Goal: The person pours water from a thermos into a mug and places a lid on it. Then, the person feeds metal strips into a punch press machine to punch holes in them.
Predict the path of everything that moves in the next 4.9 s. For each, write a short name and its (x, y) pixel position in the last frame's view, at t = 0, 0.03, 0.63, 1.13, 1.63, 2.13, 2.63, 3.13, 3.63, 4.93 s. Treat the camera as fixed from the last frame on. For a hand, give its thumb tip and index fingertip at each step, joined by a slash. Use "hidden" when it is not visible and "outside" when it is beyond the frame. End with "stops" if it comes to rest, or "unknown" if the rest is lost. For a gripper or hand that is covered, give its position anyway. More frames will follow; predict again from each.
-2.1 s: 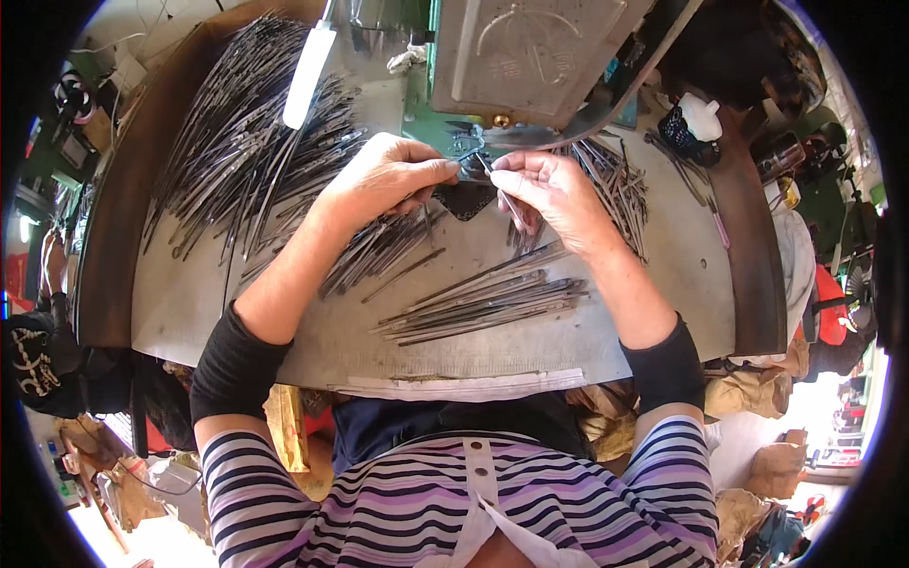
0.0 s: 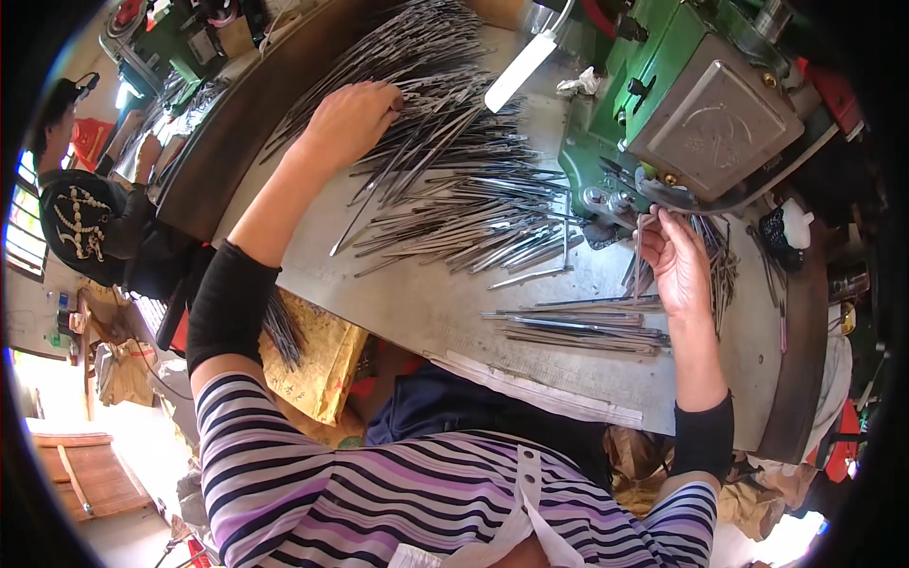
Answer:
short hinged metal strip: (639, 234) (639, 234) (637, 235) (625, 259) (624, 252) (632, 251) (632, 255) (630, 254) (627, 253) (632, 263)
long metal umbrella rib: (372, 185) (372, 185) (381, 176) (474, 213) (520, 243) (536, 247) (534, 255) (539, 258) (540, 256) (580, 270)
left hand: (393, 112)/(393, 103) (393, 112)/(391, 104) (427, 90)/(427, 72) (500, 147)/(497, 143) (571, 192)/(563, 187) (591, 193)/(589, 185) (594, 195)/(593, 186) (592, 195)/(589, 189) (594, 196)/(588, 195) (608, 196)/(600, 205)
right hand: (665, 217)/(655, 208) (665, 217)/(654, 208) (662, 218)/(649, 209) (634, 227)/(616, 226) (626, 226)/(613, 223) (632, 221)/(618, 222) (635, 221)/(620, 223) (631, 220)/(616, 221) (631, 218)/(616, 216) (633, 235)/(618, 231)

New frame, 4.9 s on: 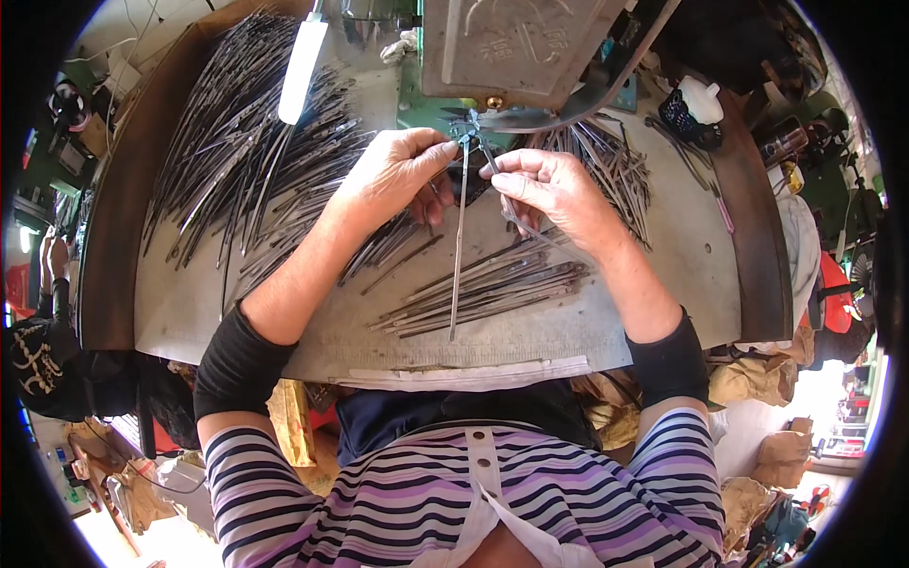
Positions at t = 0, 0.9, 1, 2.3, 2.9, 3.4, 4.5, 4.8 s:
short hinged metal strip: (510, 207) (506, 213) (503, 217) (522, 145) (527, 139) (528, 141) hidden hidden
long metal umbrella rib: (460, 234) (485, 239) (478, 237) (504, 141) (510, 133) (509, 135) hidden hidden
left hand: (456, 147)/(456, 159) (456, 146)/(460, 164) (456, 147)/(458, 163) (450, 139)/(444, 156) (452, 134)/(448, 155) (454, 139)/(451, 159) (372, 254)/(366, 241) (377, 243)/(369, 234)
right hand: (498, 177)/(484, 179) (500, 174)/(487, 185) (492, 184)/(482, 196) (537, 139)/(523, 137) (536, 137)/(528, 140) (573, 118)/(552, 120) (624, 157)/(630, 149) (588, 114)/(586, 98)

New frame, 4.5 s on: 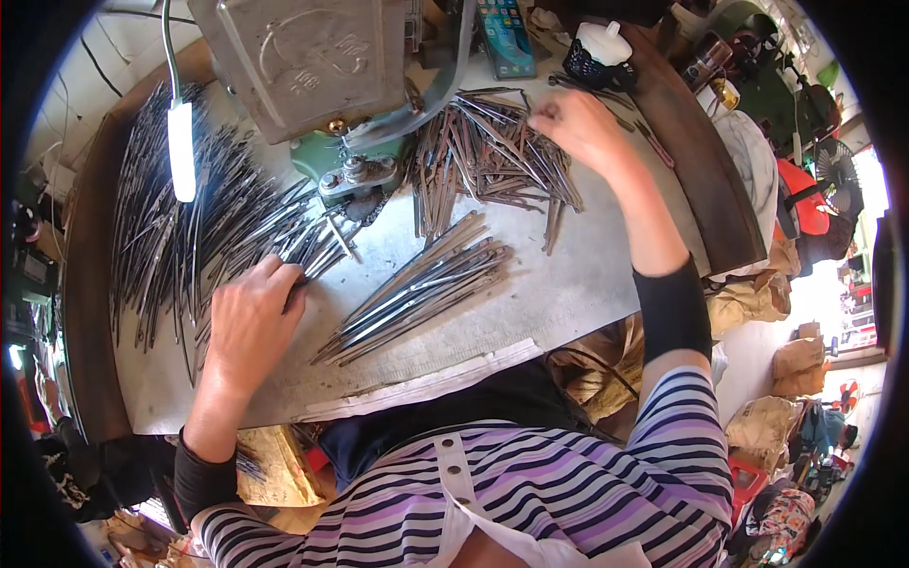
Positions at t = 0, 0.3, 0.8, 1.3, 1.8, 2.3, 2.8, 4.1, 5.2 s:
hinged metal strip: (345, 247) (345, 247) (345, 247) hidden hidden hidden (330, 238) (332, 206) (326, 229)
short hinged metal strip: hidden hidden hidden hidden (450, 116) (485, 161) (422, 193) hidden (407, 151)
left hand: (300, 294)/(292, 283) (301, 282)/(292, 276) (320, 260)/(317, 246) (316, 242)/(324, 221) (313, 241)/(315, 227) (331, 234)/(335, 209) (343, 217)/(357, 206) (347, 192)/(342, 210) (356, 186)/(351, 207)
right hand: (531, 124)/(538, 115) (488, 92)/(484, 77) (499, 103)/(504, 95) (456, 144)/(460, 134) (458, 127)/(461, 118) (499, 170)/(501, 166) (426, 195)/(419, 195) unknown

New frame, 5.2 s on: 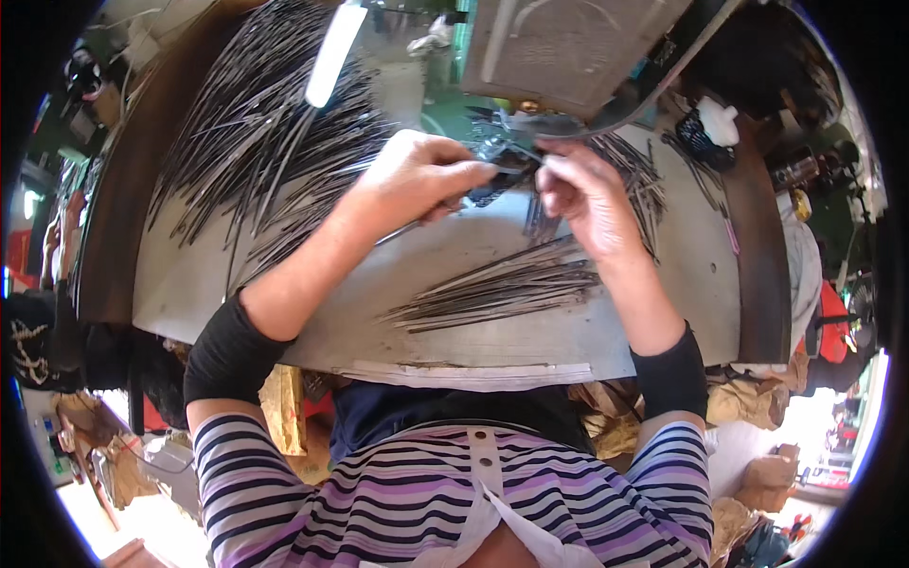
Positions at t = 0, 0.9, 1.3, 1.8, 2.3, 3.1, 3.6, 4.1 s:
short hinged metal strip: (540, 159) (536, 171) (534, 175) (531, 178) (547, 158) (521, 196) (520, 190) (545, 198)
long dark metal rib: hidden hidden hidden hidden hidden hidden (357, 130) (378, 151)
left hand: (494, 173)/(475, 189) (337, 148)/(330, 137) (338, 146)/(335, 132) (345, 152)/(342, 134) (326, 144)/(326, 129) (356, 111)/(355, 95) (375, 123)/(376, 116) (392, 139)/(393, 128)
right hand: (559, 163)/(542, 153) (570, 153)/(551, 152) (566, 152)/(546, 153) (560, 156)/(538, 156) (543, 151)/(521, 154) (507, 167)/(509, 159) (508, 165)/(511, 156) (527, 173)/(530, 167)

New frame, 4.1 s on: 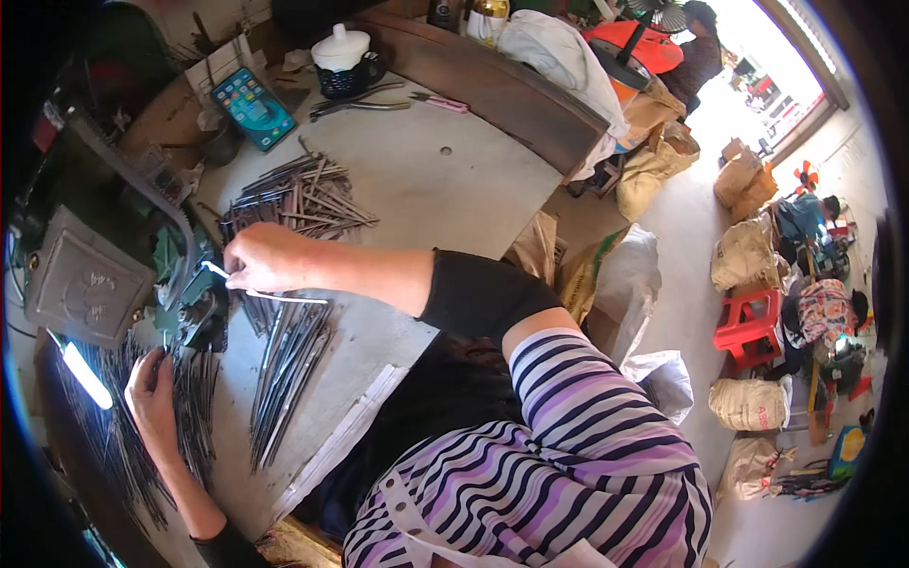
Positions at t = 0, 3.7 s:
short hinged metal strip: (250, 293) (263, 266)

